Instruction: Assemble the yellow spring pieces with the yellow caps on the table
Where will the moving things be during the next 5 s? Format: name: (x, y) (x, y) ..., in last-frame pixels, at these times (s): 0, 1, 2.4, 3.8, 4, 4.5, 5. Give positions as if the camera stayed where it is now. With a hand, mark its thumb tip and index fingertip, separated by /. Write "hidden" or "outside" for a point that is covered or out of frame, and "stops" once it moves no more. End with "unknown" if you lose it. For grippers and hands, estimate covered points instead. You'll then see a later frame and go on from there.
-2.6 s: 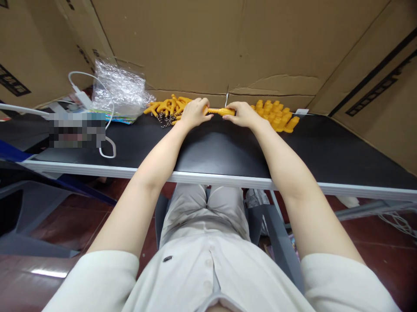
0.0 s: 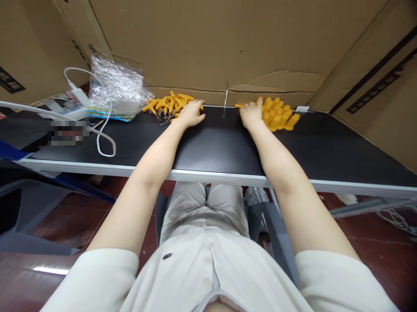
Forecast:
yellow spring piece: hidden (194, 106) (183, 79) (200, 97) (204, 104) (209, 112) (208, 110)
yellow cap: hidden (263, 124) (232, 115) (227, 110) (230, 109) (226, 112) (225, 110)
left hand: (201, 117)/(206, 103) (196, 113)/(194, 106) (179, 89)/(171, 69) (205, 99)/(193, 83) (206, 108)/(202, 95) (203, 121)/(207, 111) (201, 117)/(204, 111)
right hand: (228, 110)/(234, 115) (242, 104)/(253, 110) (229, 121)/(233, 116) (223, 116)/(222, 112) (226, 115)/(224, 109) (225, 117)/(220, 111) (224, 117)/(224, 107)

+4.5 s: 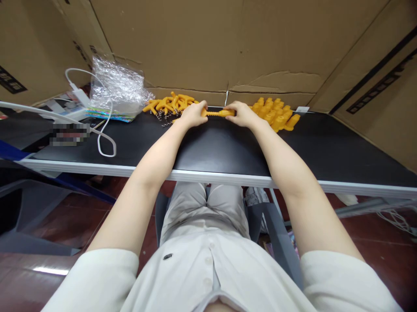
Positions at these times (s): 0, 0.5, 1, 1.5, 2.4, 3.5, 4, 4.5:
left hand: (203, 121)/(207, 111) (201, 117)/(205, 111) (202, 117)/(206, 110) (203, 117)/(207, 108) (206, 116)/(205, 109) (208, 117)/(207, 109) (208, 117)/(209, 105) (206, 117)/(208, 98)
right hand: (225, 118)/(220, 111) (224, 117)/(225, 108) (222, 98)/(229, 115) (224, 98)/(229, 116) (225, 110)/(229, 112) (229, 105)/(230, 111) (231, 101)/(230, 107) unknown

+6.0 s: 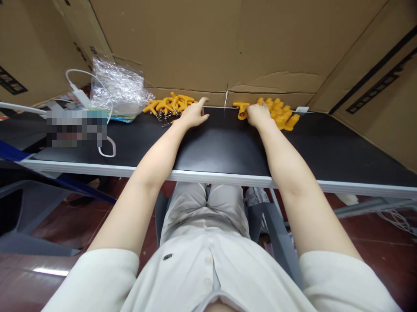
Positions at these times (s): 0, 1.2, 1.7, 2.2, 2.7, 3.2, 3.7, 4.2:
yellow spring piece: hidden (197, 109) (196, 110) (196, 97) (199, 84) (201, 96) stops
yellow cap: hidden (254, 124) (239, 121) (232, 117) (231, 113) (223, 113) (225, 113) (227, 115)
left hand: (205, 117)/(209, 102) (191, 118)/(194, 112) (190, 119)/(192, 110) (189, 106)/(191, 98) (204, 91)/(202, 90) (215, 105)/(214, 97) (216, 103)/(213, 97) (214, 97)/(213, 96)
right hand: (251, 114)/(247, 115) (247, 113)/(250, 113) (236, 116)/(235, 113) (232, 121)/(231, 114) (230, 121)/(228, 113) (223, 120)/(221, 116) (225, 119)/(224, 116) (228, 121)/(224, 116)

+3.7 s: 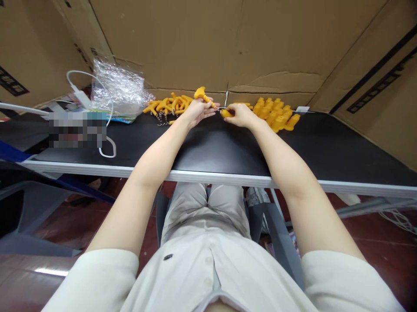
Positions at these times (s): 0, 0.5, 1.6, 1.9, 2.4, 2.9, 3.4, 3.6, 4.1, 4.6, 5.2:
yellow spring piece: (203, 95) (202, 95) (206, 95) (213, 106) (213, 111) (210, 110) stops
left hand: (216, 103)/(213, 97) (214, 98)/(213, 97) (218, 101)/(217, 95) (220, 95)/(217, 99) (213, 116)/(209, 94) (210, 116)/(209, 108) (207, 118)/(207, 109) (206, 118)/(207, 109) (202, 115)/(206, 109) (205, 113)/(208, 106) (208, 114)/(207, 105)
right hand: (225, 119)/(223, 116) (228, 121)/(224, 116) (225, 120)/(224, 117) (225, 120)/(223, 118) (224, 117)/(222, 111) (220, 117)/(219, 108) (218, 111)/(227, 111) (220, 95)/(227, 116) (219, 108)/(226, 114) (224, 93)/(225, 112) (226, 93)/(226, 114)

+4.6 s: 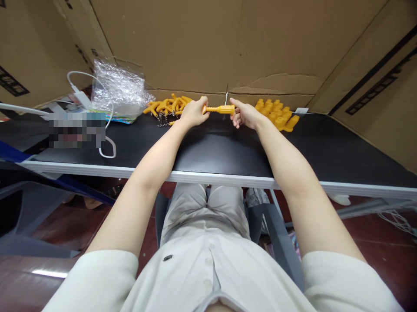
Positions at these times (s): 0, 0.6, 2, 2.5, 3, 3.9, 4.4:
right hand: (224, 94)/(226, 113) (226, 94)/(226, 116) (221, 102)/(226, 115) stops

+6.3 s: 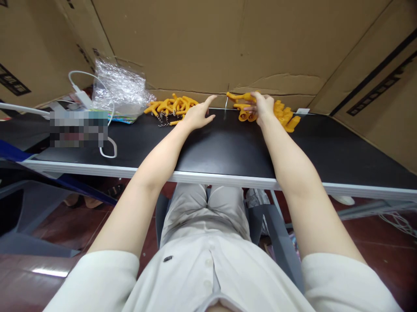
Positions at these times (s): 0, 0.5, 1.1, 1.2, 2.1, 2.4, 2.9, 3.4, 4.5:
yellow spring piece: (235, 96) (235, 105) (234, 103) (235, 103) (231, 106) stops
yellow cap: (251, 97) (244, 109) (239, 111) (239, 111) (235, 112) (237, 112) (237, 112) stops
left hand: (210, 117)/(215, 97) (210, 117)/(215, 102) (209, 117)/(215, 103) (210, 117)/(215, 103) (209, 117)/(215, 105) stops
right hand: (249, 92)/(249, 95) (237, 114)/(241, 106) (234, 114)/(238, 109) (234, 113)/(238, 109) (232, 118)/(233, 109) (232, 117)/(235, 110) (232, 115)/(235, 111) (242, 116)/(238, 112) (240, 110)/(237, 111)

